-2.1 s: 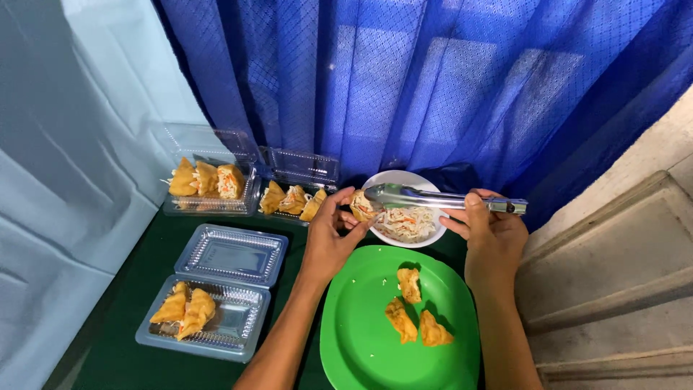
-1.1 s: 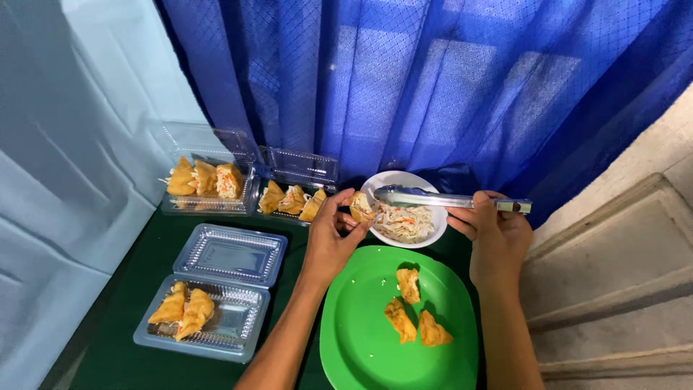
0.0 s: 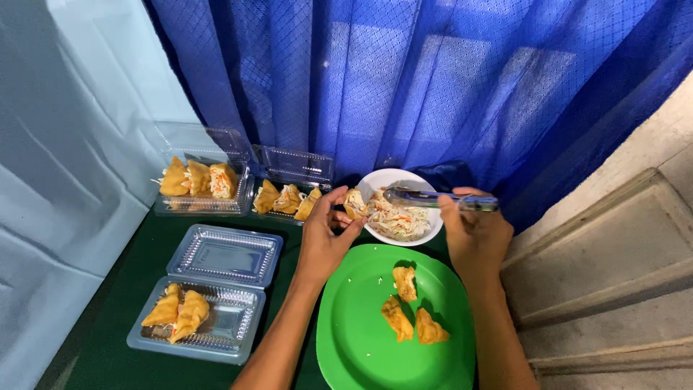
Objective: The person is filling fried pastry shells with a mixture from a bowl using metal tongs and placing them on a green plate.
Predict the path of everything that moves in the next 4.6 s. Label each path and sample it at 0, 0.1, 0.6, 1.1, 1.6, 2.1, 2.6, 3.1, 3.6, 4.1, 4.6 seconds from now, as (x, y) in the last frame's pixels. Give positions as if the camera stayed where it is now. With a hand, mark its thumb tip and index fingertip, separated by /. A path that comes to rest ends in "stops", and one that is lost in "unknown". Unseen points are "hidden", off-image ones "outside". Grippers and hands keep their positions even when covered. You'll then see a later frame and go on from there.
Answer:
metal tongs: (440, 200) (447, 200) (436, 200) (436, 201) (436, 203) (436, 206) (430, 207) (435, 204) (461, 197) (456, 198) (447, 201)
right hand: (443, 202)/(456, 196) (456, 194)/(466, 194) (463, 195)/(465, 194) (463, 197)/(464, 197) (460, 199)/(463, 198) (459, 200)/(463, 199) (444, 204)/(451, 201) (433, 207)/(450, 201) (468, 193)/(479, 192) (488, 195)/(483, 198) (479, 195)/(478, 196)

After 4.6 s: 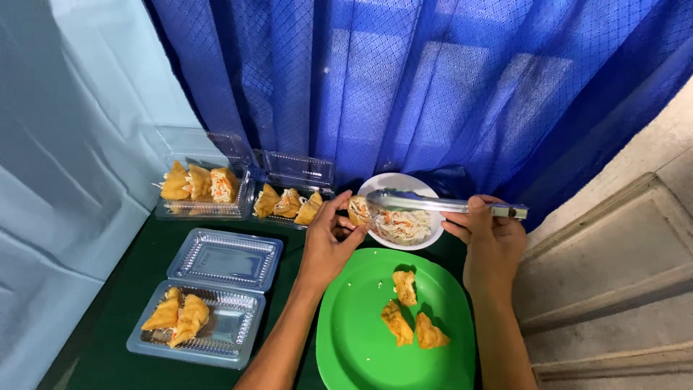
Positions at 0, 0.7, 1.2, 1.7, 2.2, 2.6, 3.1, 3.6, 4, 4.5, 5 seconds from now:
metal tongs: (446, 206) (461, 191) (433, 189) (429, 197) (464, 198) (446, 200) (434, 203) (425, 207) (436, 204) (433, 203) (443, 200)
right hand: (477, 200)/(477, 201) (456, 187)/(477, 186) (443, 179)/(447, 180) (424, 202)/(434, 193) (472, 194)/(481, 191) (443, 200)/(455, 194) (450, 198)/(457, 197) (441, 202)/(446, 201) (453, 198)/(459, 196) (430, 205)/(446, 200) (469, 195)/(473, 195)

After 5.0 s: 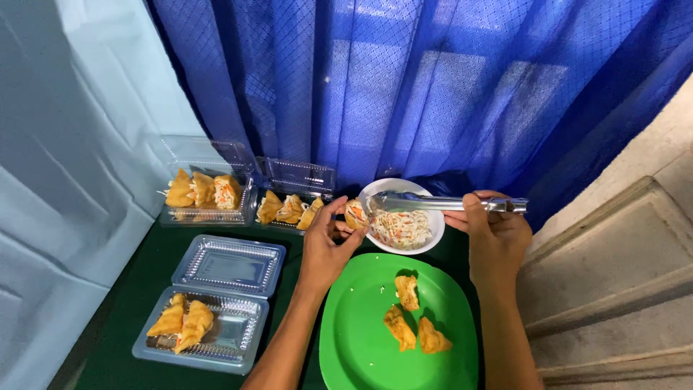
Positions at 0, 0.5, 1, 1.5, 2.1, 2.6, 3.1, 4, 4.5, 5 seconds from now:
metal tongs: (446, 204) (430, 208) (442, 208) (459, 203) (455, 205) (433, 209) (437, 208) (434, 209) (457, 203) (445, 207)
right hand: (471, 198)/(475, 199) (446, 202)/(452, 202) (443, 208)/(460, 202) (475, 195)/(478, 197) (456, 200)/(470, 201) (453, 201)/(458, 201) (459, 199)/(463, 198) (458, 199)/(462, 198) (486, 196)/(485, 200) (446, 205)/(460, 205)

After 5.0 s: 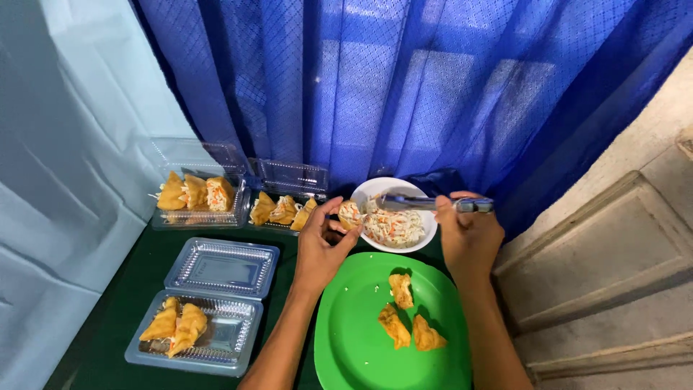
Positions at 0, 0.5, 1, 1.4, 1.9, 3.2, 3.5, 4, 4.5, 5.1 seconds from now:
metal tongs: (435, 204) (450, 198) (433, 207) (428, 206) (425, 207) (426, 215) (433, 205) (435, 204) (435, 206) (445, 200)
right hand: (436, 201)/(450, 201) (476, 192)/(474, 195) (459, 196)/(461, 197) (450, 197)/(454, 196) (444, 199)/(449, 199) (432, 219)/(451, 209) (458, 202)/(464, 198) (462, 193)/(462, 195) (449, 195)/(457, 198) (476, 192)/(475, 197)

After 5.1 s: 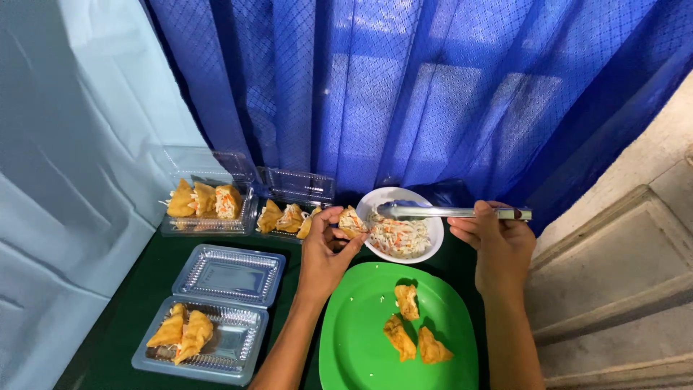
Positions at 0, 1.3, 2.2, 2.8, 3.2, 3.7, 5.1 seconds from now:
metal tongs: (453, 212) (431, 220) (447, 218) (447, 214) (446, 215) (454, 211) (439, 216)
left hand: (366, 239)/(342, 212) (375, 249)/(356, 216) (369, 242)/(347, 212) stops
right hand: (483, 205)/(483, 210) (455, 207)/(458, 210) (461, 209)/(470, 213) (477, 205)/(478, 207) (474, 205)/(476, 207) (485, 204)/(485, 207) (467, 205)/(470, 207)

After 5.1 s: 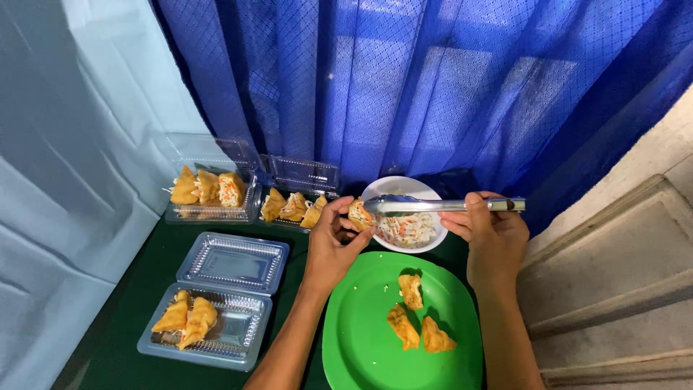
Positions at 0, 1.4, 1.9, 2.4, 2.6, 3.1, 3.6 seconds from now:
metal tongs: (444, 206) (464, 201) (454, 204) (470, 205) (460, 204) (439, 208) (443, 207)
right hand: (474, 194)/(477, 197) (489, 191)/(492, 196) (454, 198)/(473, 199) (475, 196)/(485, 199) (458, 200)/(477, 199) (438, 208)/(455, 203) (444, 205)/(464, 200)

